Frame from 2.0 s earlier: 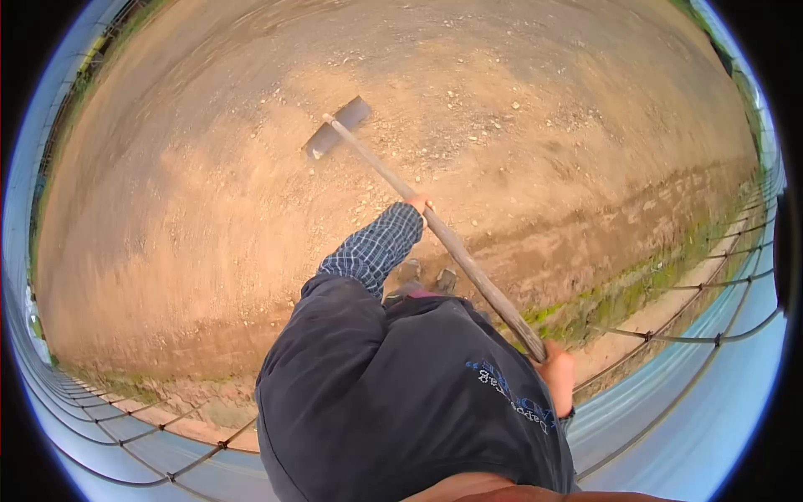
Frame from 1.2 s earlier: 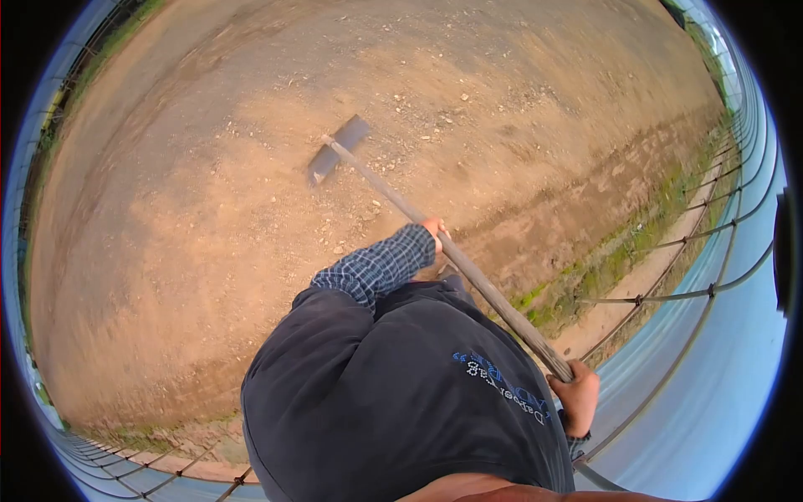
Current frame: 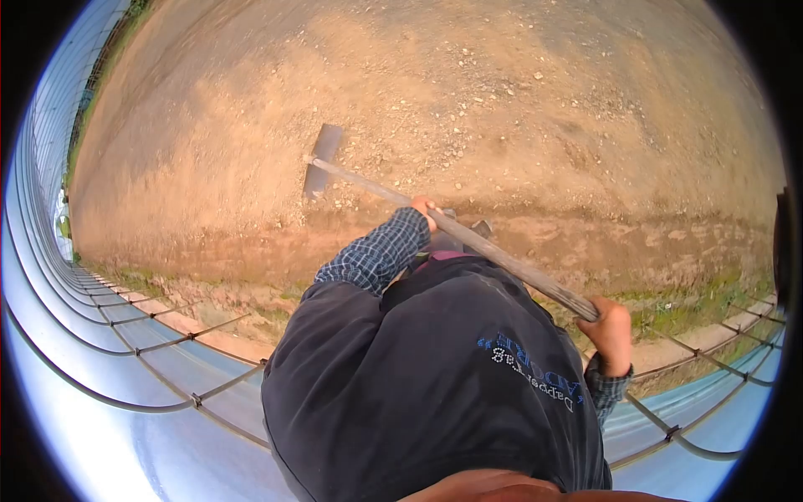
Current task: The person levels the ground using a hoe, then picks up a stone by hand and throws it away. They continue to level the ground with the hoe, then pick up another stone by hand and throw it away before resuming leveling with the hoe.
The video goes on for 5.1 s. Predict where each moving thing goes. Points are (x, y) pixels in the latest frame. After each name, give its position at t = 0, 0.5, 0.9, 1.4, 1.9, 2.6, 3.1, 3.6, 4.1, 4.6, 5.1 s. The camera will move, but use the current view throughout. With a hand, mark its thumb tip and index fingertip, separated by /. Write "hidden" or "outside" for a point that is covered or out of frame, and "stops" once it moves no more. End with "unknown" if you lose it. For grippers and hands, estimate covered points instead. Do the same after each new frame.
hoe with long wooden handle: (442, 221) (489, 241) (429, 220) (559, 237) (605, 234) (613, 224) (587, 197) (616, 185) (627, 233) (620, 204) (665, 244)
left hand: (428, 198)/(425, 202) (484, 217)/(482, 220) (420, 195)/(418, 200) (531, 213)/(531, 215) (573, 213)/(573, 217) (591, 206)/(591, 208) (555, 175)/(555, 177) (593, 160)/(593, 162) (612, 216)/(610, 217) (596, 179)/(597, 180) (640, 226)/(641, 228)
right hand: (583, 320)/(589, 305) (644, 370)/(657, 351) (580, 321)/(587, 302) (677, 332)/(684, 319) (712, 301)/(715, 289) (713, 330)/(719, 318) (680, 318)/(686, 307) (673, 336)/(680, 330) (662, 387)/(670, 381) (670, 344)/(675, 337) (728, 338)/(732, 328)

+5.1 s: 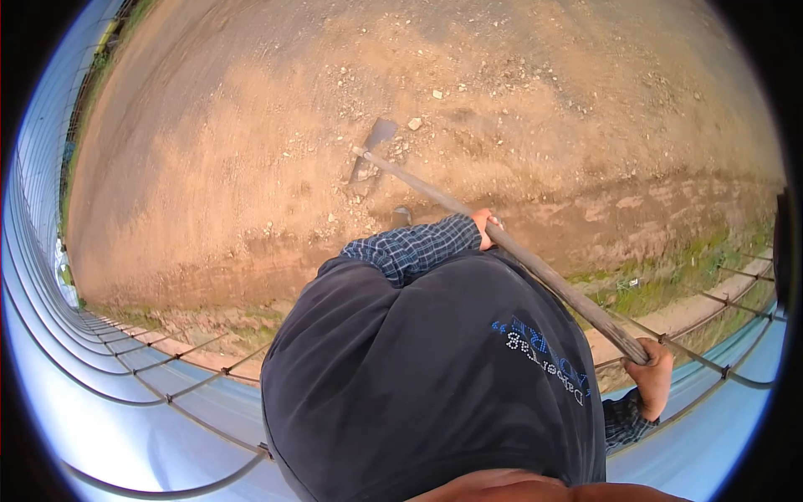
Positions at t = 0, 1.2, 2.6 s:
hoe with long wooden handle: (498, 235) (476, 208) (551, 179)
left hand: (489, 213)/(490, 216) (454, 186)/(456, 192) (537, 164)/(542, 169)
right hand: (627, 362)/(635, 347) (638, 279)/(640, 260) (677, 257)/(684, 249)

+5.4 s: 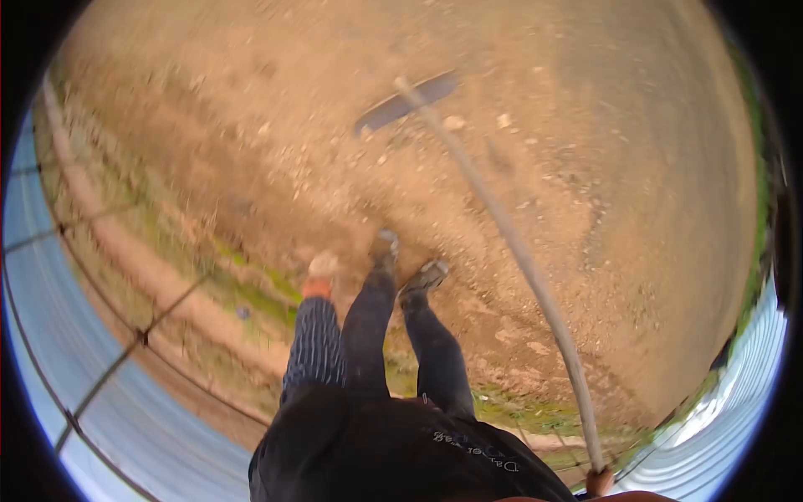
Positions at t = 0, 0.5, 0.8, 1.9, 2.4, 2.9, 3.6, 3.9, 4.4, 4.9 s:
hoe with long wooden handle: (504, 226) (528, 325) (525, 356) (590, 391) (579, 445) (590, 485) (557, 450) (527, 423) (555, 420) (554, 407)
pale fist-sized stone: (324, 265) (287, 274) hidden (680, 70) stops
left hand: (328, 289)/(325, 289) (301, 278)/(306, 255) (735, 77)/(695, 19) (281, 285)/(281, 279) (363, 261)/(352, 247) (404, 298)/(396, 287) (542, 325)/(537, 336) (513, 316)/(508, 329) (533, 339)/(531, 344) (526, 319)/(525, 331)
right hand: (594, 470)/(604, 468) (559, 476)/(560, 477) (537, 481)/(539, 481) (601, 462)/(599, 463) (574, 478)/(573, 480) outside outside outside outside (586, 497)/(585, 495)

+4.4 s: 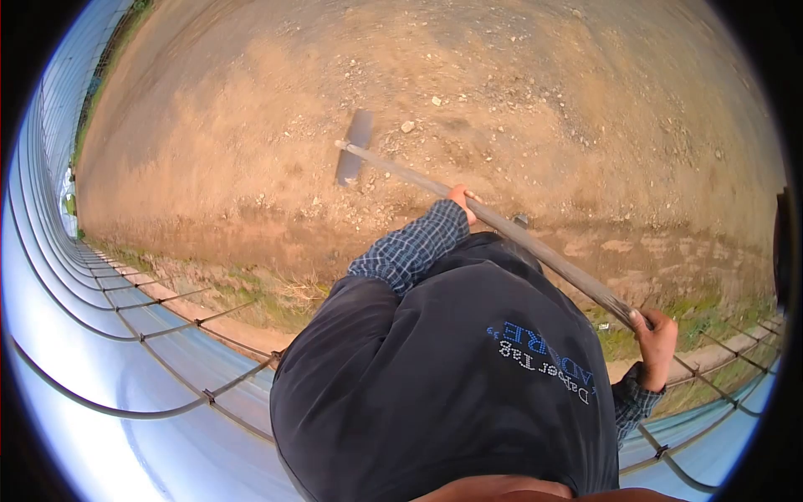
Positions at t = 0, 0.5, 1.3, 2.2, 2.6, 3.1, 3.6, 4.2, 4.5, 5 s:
hoe with long wooden handle: (483, 212) (480, 207) (541, 233) (604, 230) (530, 199) (538, 170) (594, 218) (655, 236) (664, 249) (628, 199)
left hand: (466, 188)/(464, 191) (458, 182)/(459, 188) (521, 210)/(520, 215) (583, 208)/(581, 212) (497, 171)/(494, 175) (510, 146)/(508, 148) (579, 188)/(578, 188) (636, 213)/(636, 215) (642, 225)/(643, 228) (587, 168)/(586, 171)
right hand: (633, 316)/(641, 319) (619, 289)/(627, 295) (690, 324)/(689, 339) (712, 324)/(709, 334) (641, 277)/(641, 290) (643, 276)/(641, 291) (657, 357)/(648, 368) (701, 339)/(696, 352) (720, 329)/(716, 341) (692, 277)/(690, 285)

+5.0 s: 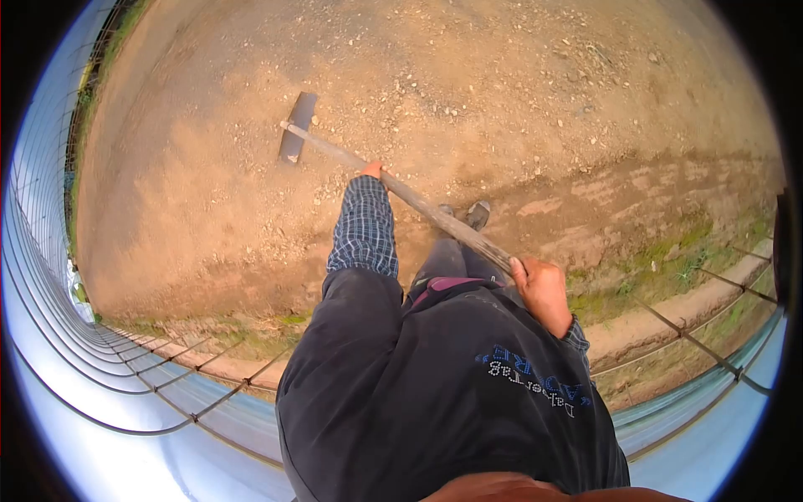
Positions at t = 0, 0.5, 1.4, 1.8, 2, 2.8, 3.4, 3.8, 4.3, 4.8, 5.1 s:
hoe with long wooden handle: (401, 190) (453, 240) (429, 227) (359, 215) (390, 223) (561, 220) (588, 214) (561, 197) (599, 203) (546, 157) (610, 206)
left hand: (385, 164)/(385, 167) (442, 215)/(442, 220) (423, 203)/(421, 206) (342, 187)/(341, 191) (381, 200)/(380, 205) (524, 200)/(528, 205) (559, 195)/(558, 199) (524, 175)/(524, 179) (575, 182)/(576, 186) (516, 130)/(516, 134) (596, 186)/(595, 189)
right hand: (522, 264)/(531, 274) (603, 320)/(599, 336) (563, 317)/(563, 329) (479, 268)/(488, 273) (533, 275)/(539, 281) (696, 251)/(697, 259) (721, 261)/(719, 269) (703, 253)/(702, 267) (725, 296)/(722, 311) (671, 266)/(666, 279) (715, 334)/(707, 347)

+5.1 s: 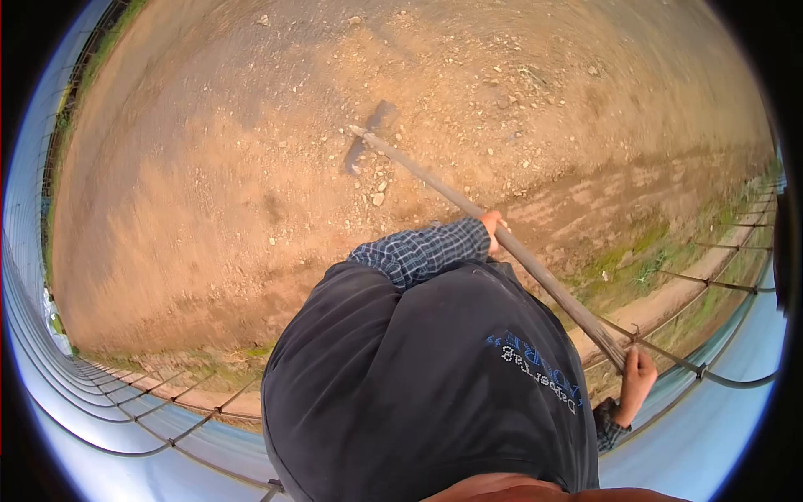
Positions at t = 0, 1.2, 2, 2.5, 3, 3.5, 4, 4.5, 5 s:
hoe with long wooden handle: (504, 236) (618, 221) (567, 215) (577, 214) (546, 213) (614, 212) (571, 191) (620, 209) (633, 177)
left hand: (500, 216)/(499, 219) (596, 206)/(596, 210) (483, 212)/(487, 217) (518, 203)/(516, 207) (465, 200)/(465, 206) (575, 197)/(572, 199) (508, 164)/(508, 169) (583, 188)/(582, 189) (585, 154)/(582, 155)
right hand: (635, 348)/(628, 361) (734, 268)/(727, 282) (674, 186)/(673, 203) (717, 211)/(712, 227) (688, 205)/(685, 223) (756, 262)/(748, 275) (705, 247)/(698, 261) (746, 297)/(737, 308) (734, 247)/(728, 258)

